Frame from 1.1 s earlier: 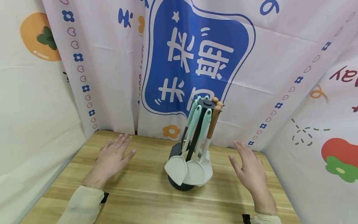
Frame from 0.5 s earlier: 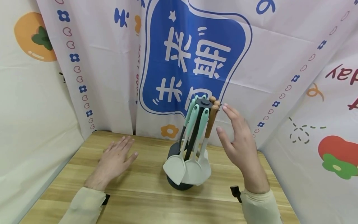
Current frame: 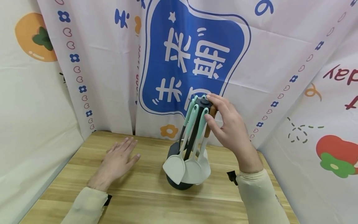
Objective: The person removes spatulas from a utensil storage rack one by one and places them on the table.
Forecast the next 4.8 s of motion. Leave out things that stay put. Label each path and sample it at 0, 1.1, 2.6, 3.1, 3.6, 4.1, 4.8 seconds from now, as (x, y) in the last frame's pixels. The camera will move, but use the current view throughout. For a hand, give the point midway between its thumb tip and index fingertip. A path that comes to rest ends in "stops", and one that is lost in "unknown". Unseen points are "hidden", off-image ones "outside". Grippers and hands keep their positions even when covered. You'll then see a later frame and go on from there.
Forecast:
white spatula with mint handle: (183, 146) (183, 146) (182, 146) (168, 143) (154, 142) (135, 138) (112, 142)

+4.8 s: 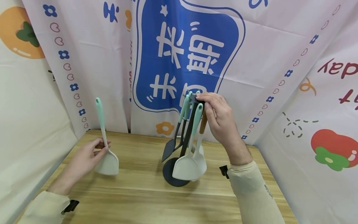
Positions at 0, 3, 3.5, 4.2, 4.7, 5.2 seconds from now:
white spatula with mint handle: (105, 141) hidden hidden (91, 154) (84, 164) (84, 164)

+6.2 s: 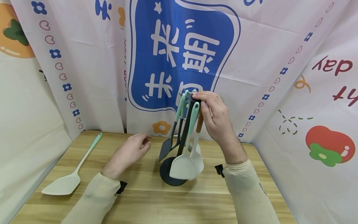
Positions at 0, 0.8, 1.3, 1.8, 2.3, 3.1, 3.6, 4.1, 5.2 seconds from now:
dark gray spatula with mint handle: (173, 131) (173, 131) (172, 131) (173, 130) (169, 129) (161, 129) (156, 130) (148, 135) (127, 141)
left hand: (146, 140) (164, 136) (168, 133) (168, 134) (165, 133) (158, 133) (153, 133) (145, 137) (124, 144)

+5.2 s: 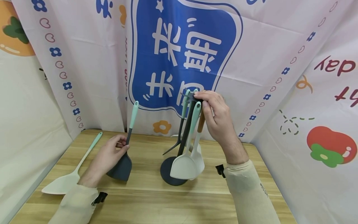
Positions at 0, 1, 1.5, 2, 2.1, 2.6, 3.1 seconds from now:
dark gray spatula with mint handle: (128, 141) (114, 151) (109, 156) (105, 158) stops
left hand: (125, 144) (111, 152) (105, 157) (100, 161) (100, 161) (100, 162) (98, 164)

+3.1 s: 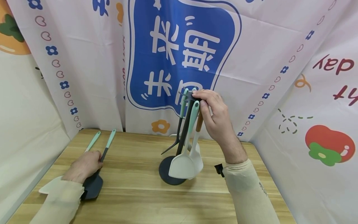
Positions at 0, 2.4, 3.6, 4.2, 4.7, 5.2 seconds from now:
left hand: (97, 164) (95, 160) (131, 138) (146, 136) (156, 135) (166, 135)

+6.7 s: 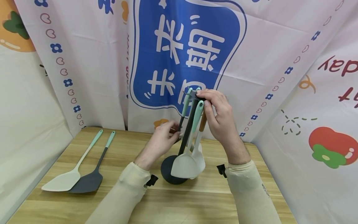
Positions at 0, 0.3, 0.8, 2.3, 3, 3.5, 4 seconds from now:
dark gray spatula with mint handle: (180, 128) (177, 127) (172, 124) (152, 130) (143, 139) (135, 145) (129, 150)
left hand: (176, 131) (174, 129) (169, 128) (149, 135) (141, 143) (132, 149) (126, 154)

